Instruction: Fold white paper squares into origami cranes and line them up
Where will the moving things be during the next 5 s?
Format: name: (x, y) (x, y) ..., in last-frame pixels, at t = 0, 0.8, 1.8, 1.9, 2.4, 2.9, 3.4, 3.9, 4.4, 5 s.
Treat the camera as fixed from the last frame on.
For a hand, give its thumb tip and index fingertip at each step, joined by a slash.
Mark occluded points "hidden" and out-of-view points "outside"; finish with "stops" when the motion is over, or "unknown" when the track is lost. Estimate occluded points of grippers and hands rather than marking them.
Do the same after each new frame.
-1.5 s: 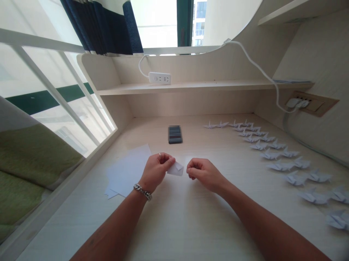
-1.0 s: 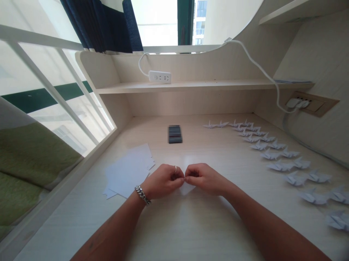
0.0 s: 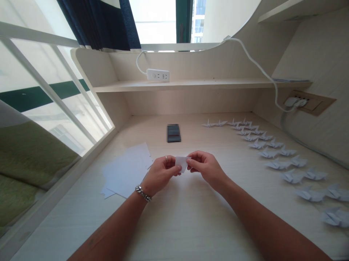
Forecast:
partly folded white paper: (181, 163) (182, 164) (180, 170) (180, 170) (181, 169) (182, 169) (181, 173) (181, 168) stops
left hand: (184, 167)/(182, 167) (183, 163)/(182, 161) (184, 166)/(183, 165) (184, 166)/(184, 166) (182, 165)/(182, 167) (183, 167)/(182, 168) (184, 170)/(185, 169) (180, 162)/(182, 158) (183, 166)/(182, 161) (184, 167)/(183, 162)
right hand: (185, 161)/(187, 161) (185, 163)/(189, 164) (186, 166)/(185, 164) (186, 166)/(184, 164) (187, 165)/(185, 162) (189, 165)/(185, 162) (184, 167)/(183, 167) (185, 165)/(185, 164) (183, 167)/(183, 167) (184, 167)/(185, 170)

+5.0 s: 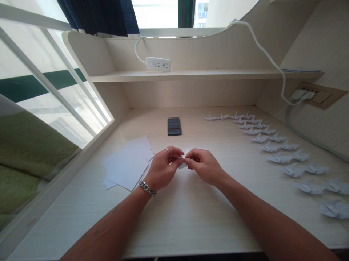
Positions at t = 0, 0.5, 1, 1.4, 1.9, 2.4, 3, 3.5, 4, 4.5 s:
left hand: (185, 160)/(183, 155) (180, 155)/(176, 151) (178, 154)/(174, 149) (179, 154)/(175, 150) (182, 158)/(182, 156) (177, 165)/(179, 170) (184, 158)/(183, 163) (179, 157)/(179, 163) (181, 159)/(181, 165) (184, 163)/(185, 169)
right hand: (185, 160)/(186, 163) (185, 158)/(186, 162) (190, 153)/(190, 157) (187, 155)/(187, 159) (185, 159)/(185, 162) (185, 164)/(185, 168) (185, 159)/(185, 163) (191, 162)/(190, 167) (189, 161)/(188, 165) (186, 162)/(185, 165)

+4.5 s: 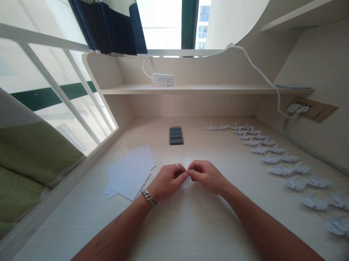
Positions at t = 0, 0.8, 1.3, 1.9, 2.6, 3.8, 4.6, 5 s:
partly folded white paper: (187, 178) (187, 178) (188, 172) (182, 162) (182, 161) (185, 164) stops
left hand: (187, 173)/(188, 179) (188, 175)/(186, 179) (188, 177)/(192, 172) (184, 162)/(186, 167) (183, 161)/(184, 166) (185, 163)/(186, 168) stops
right hand: (188, 171)/(188, 174) (198, 172)/(196, 176) (191, 164)/(192, 169) (183, 167)/(185, 156) (186, 163)/(184, 157) (189, 160)/(187, 162) stops

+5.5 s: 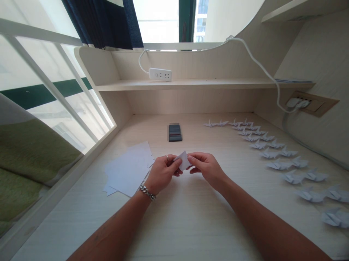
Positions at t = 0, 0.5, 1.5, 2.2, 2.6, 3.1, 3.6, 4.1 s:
partly folded white paper: (183, 161) (184, 162) (183, 162) (192, 162) (191, 167) (189, 167) (188, 162) (182, 165)
left hand: (184, 160)/(185, 164) (184, 159)/(184, 165) (185, 161)/(185, 162) (185, 164)/(189, 163) (188, 170)/(191, 159) (188, 169)/(187, 163) (193, 170)/(186, 155) (179, 166)/(183, 162)
right hand: (187, 157)/(182, 158) (189, 157)/(183, 159) (185, 162)/(185, 164) (188, 163)/(187, 156) (184, 168)/(185, 161) (185, 169)/(184, 161) (189, 160)/(187, 162) (189, 162)/(185, 161)

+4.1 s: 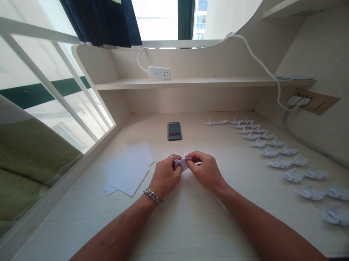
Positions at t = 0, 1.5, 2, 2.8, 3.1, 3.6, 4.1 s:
left hand: (179, 165)/(183, 161) (182, 164)/(182, 159) (177, 162)/(177, 156) (181, 155)/(182, 156) (184, 158)/(186, 158) (180, 165)/(188, 158) (185, 165)/(189, 155)
right hand: (188, 161)/(184, 159) (188, 162)/(181, 158) (185, 161)/(181, 158) (185, 155)/(180, 157) (184, 157)/(180, 157) (182, 165)/(180, 159) (184, 164)/(183, 159)

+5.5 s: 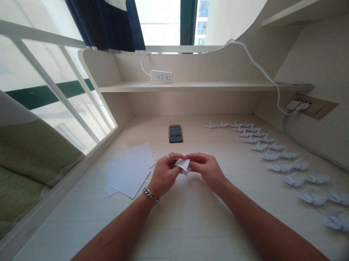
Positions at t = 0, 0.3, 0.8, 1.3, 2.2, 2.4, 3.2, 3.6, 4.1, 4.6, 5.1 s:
partly folded white paper: (184, 166) (185, 167) (185, 171) (185, 173) (184, 167) (185, 168) (189, 165) (189, 165) (187, 166) (187, 171) (188, 175)
left hand: (186, 166)/(186, 160) (190, 169)/(189, 161) (189, 164)/(187, 162) (188, 163)/(184, 162) (187, 165)/(186, 161) (187, 165)/(186, 162) (188, 163)/(189, 160) (188, 163)/(187, 161) (189, 163)/(187, 162) (190, 167)/(187, 170) (190, 172)/(188, 175)
right hand: (188, 163)/(186, 157) (188, 165)/(185, 159) (185, 165)/(186, 164) (186, 168)/(188, 168) (187, 165)/(185, 162) (187, 164)/(185, 161) (187, 161)/(187, 162) (187, 161)/(186, 161) (187, 161)/(184, 161) (188, 163)/(187, 160) (191, 160)/(191, 154)

